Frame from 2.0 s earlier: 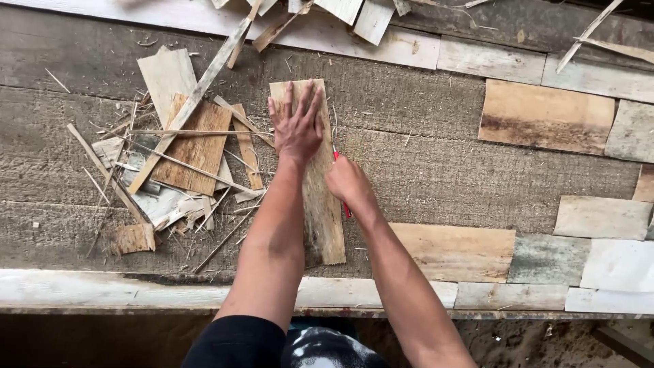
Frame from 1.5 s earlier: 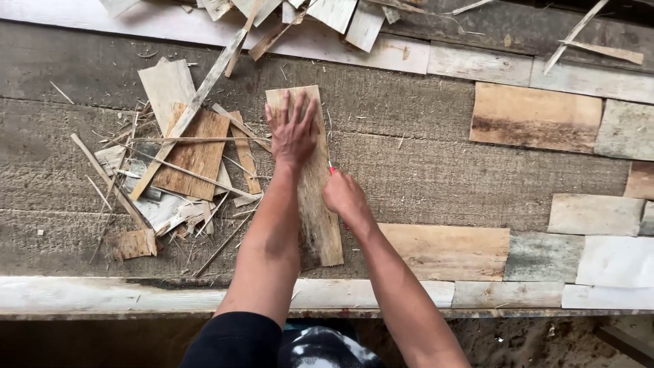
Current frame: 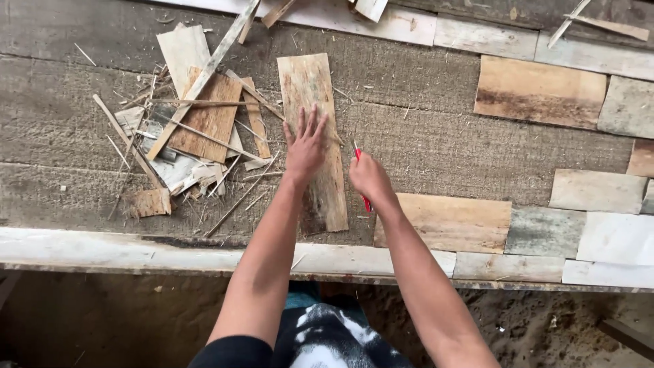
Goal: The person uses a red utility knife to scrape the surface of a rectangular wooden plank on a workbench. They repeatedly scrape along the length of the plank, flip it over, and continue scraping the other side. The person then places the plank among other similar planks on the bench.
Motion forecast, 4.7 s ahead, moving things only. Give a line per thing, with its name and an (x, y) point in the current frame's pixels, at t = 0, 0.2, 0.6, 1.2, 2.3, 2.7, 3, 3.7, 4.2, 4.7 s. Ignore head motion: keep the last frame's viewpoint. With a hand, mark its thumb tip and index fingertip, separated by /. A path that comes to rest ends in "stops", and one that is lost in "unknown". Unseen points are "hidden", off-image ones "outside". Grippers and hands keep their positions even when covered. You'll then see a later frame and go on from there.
red utility knife: (362, 176) (357, 158) (373, 157) (358, 102) (357, 139) (346, 155) (342, 161) (349, 192) (355, 175) (346, 157)
short wood strip: (333, 135) (333, 135) (337, 128) (327, 126) (222, 94) stops
left hand: (329, 143)/(329, 113) (328, 149)/(327, 116) (342, 146)/(345, 126) (333, 133)/(330, 131) (328, 169)/(324, 128) (328, 169)/(323, 128) (327, 168)/(324, 128) (328, 166)/(324, 128) (328, 166)/(331, 131) (329, 167)/(331, 133)
right hand: (356, 165)/(355, 171) (345, 152)/(350, 160) (365, 149)/(365, 155) (348, 107)/(352, 106) (347, 134)/(347, 145) (336, 148)/(340, 156) (334, 160)/(337, 163) (339, 191)/(341, 198) (349, 162)/(352, 165) (337, 156)/(341, 158)

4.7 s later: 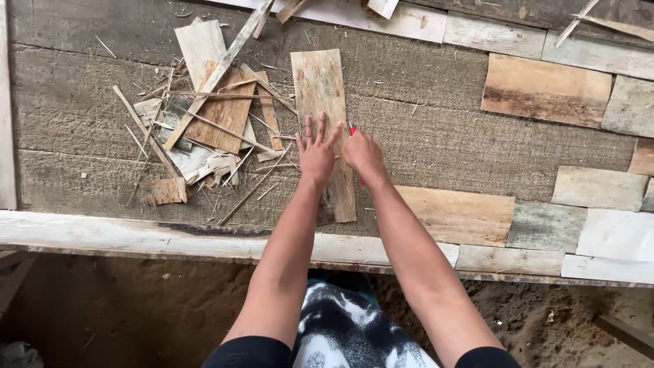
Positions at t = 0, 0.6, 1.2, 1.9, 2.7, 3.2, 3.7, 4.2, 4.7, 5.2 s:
red utility knife: (356, 148) (355, 162) (358, 178) (360, 179) (364, 213) (363, 185) (372, 184) (359, 175) (356, 190) (361, 217)
curved wood sliver: hidden hidden hidden (351, 142) (351, 142) (351, 142) (370, 151) (390, 152) stops
left hand: (338, 158)/(341, 125) (337, 157)/(341, 124) (338, 157)/(341, 124) (340, 171)/(342, 138) stops
right hand: (348, 147)/(351, 149) (346, 163)/(349, 160) (351, 169)/(351, 179) (352, 171)/(353, 182) (355, 209)/(358, 215) (356, 171)/(359, 175) (365, 173)/(364, 175) (351, 167)/(353, 170) (348, 189)/(350, 190) (350, 210)/(352, 213)

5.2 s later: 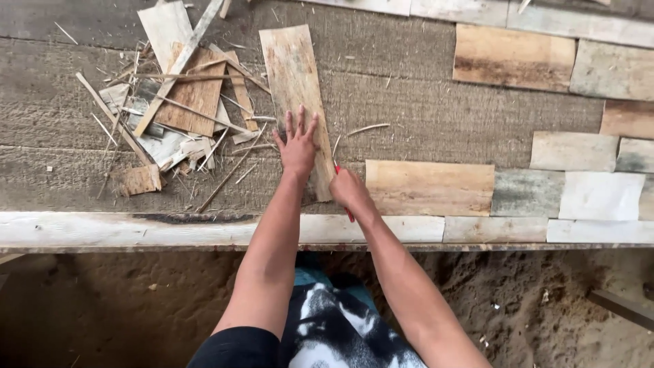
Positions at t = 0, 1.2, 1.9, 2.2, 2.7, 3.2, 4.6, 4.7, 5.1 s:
rectangular wooden plank: (300, 114) (300, 117) (301, 115) (300, 114) (304, 110) (321, 20) (305, 103) stops
red utility knife: (343, 191) (341, 178) (362, 190) (346, 172) (344, 188) (377, 132) (336, 43) (333, 34) (327, 23)
left hand: (319, 147)/(317, 115) (320, 149)/(318, 117) (316, 149)/(317, 114) (286, 157)/(296, 138) (279, 162)/(292, 143) (295, 28)/(302, 29) (314, 72)/(316, 32) stops
right hand: (331, 184)/(334, 190) (331, 176)/(332, 178) (349, 181)/(354, 185) (332, 180)/(341, 177) (330, 183)/(333, 183) (370, 107)/(361, 114) (333, 44)/(332, 58) (327, 33)/(328, 48) (319, 25)/(321, 42)

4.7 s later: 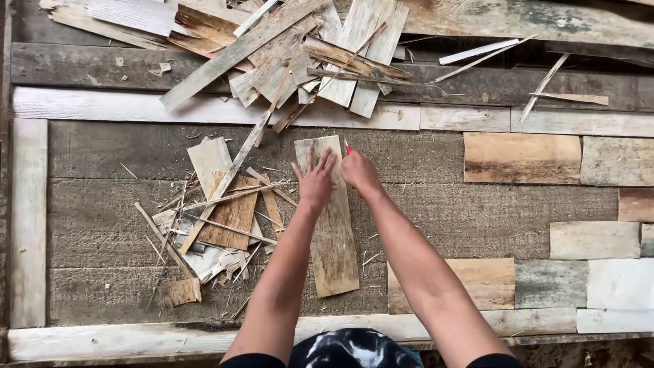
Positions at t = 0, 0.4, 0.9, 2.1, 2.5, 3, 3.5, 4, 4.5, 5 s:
red utility knife: (352, 162) (346, 155) (345, 162) (351, 184) (349, 193) (349, 204) (350, 205) (351, 217) (352, 225) (352, 236)
left hand: (337, 189)/(336, 156) (336, 188)/(335, 156) (335, 187)/(335, 157) (330, 183)/(329, 146) (335, 188)/(328, 148) (334, 188)/(332, 159) (333, 208)/(334, 179) (328, 214)/(334, 187) (332, 228)/(337, 200) (336, 236)/(339, 207)
right hand: (346, 164)/(347, 171) (339, 160)/(341, 168) (332, 158)/(339, 163) (343, 185)/(345, 192) (344, 200)/(345, 205) (341, 216)/(344, 215) (341, 213)/(345, 211) (344, 225)/(348, 222) (343, 233)/(349, 229) (345, 245)/(349, 242)

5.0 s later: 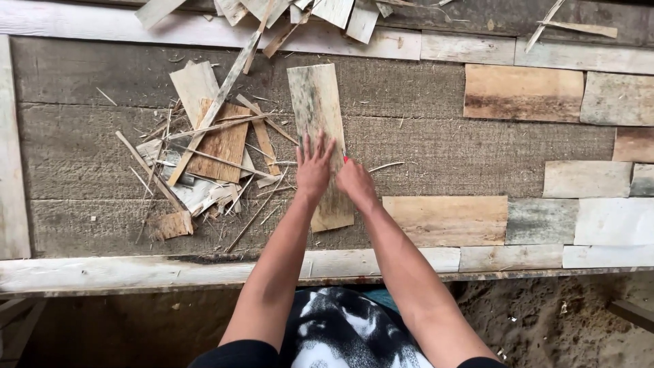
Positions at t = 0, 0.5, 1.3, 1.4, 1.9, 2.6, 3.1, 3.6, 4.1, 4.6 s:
red utility knife: (348, 169) (349, 177) (351, 185) (352, 187) (352, 206) (354, 219) (354, 222) (358, 244) (371, 232) (360, 199)
left hand: (332, 172)/(335, 141) (334, 181)/(336, 150) (333, 192)/(337, 165) (334, 192)/(337, 165) (336, 192)/(337, 165) (338, 204)/(337, 177) (338, 218)/(339, 191) (340, 218)/(339, 192) (335, 223)/(328, 192) (325, 190)/(311, 165)
right hand: (341, 177)/(345, 176) (339, 185)/(346, 182) (344, 197)/(347, 193) (343, 196)/(347, 192) (347, 214)/(349, 212) (348, 226)/(350, 224) (345, 230)/(350, 226) (355, 252)/(356, 247) (362, 233)/(366, 233) (351, 205)/(356, 206)

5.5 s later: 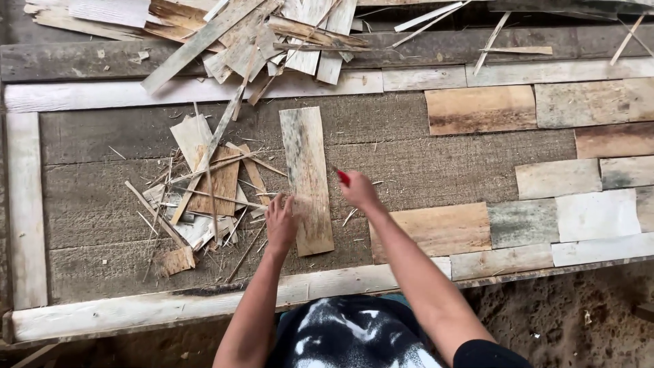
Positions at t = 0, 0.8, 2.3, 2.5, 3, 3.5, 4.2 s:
red utility knife: (344, 179) (352, 208) (342, 192) (334, 198) (327, 200) (340, 205) (351, 187)
curved wood sliver: (375, 183) (348, 215) hidden hidden hidden hidden hidden
left hand: (302, 216)/(293, 199) (285, 207)/(284, 196) (291, 214)/(292, 200) (288, 204)/(289, 190) (278, 209)/(286, 193) (286, 199)/(292, 190) (310, 170)/(295, 154)
right hand: (339, 189)/(340, 189) (354, 217)/(353, 215) (333, 203)/(338, 202) (322, 213)/(332, 209) (315, 219)/(327, 211) (326, 204)/(331, 198) (336, 182)/(339, 179)

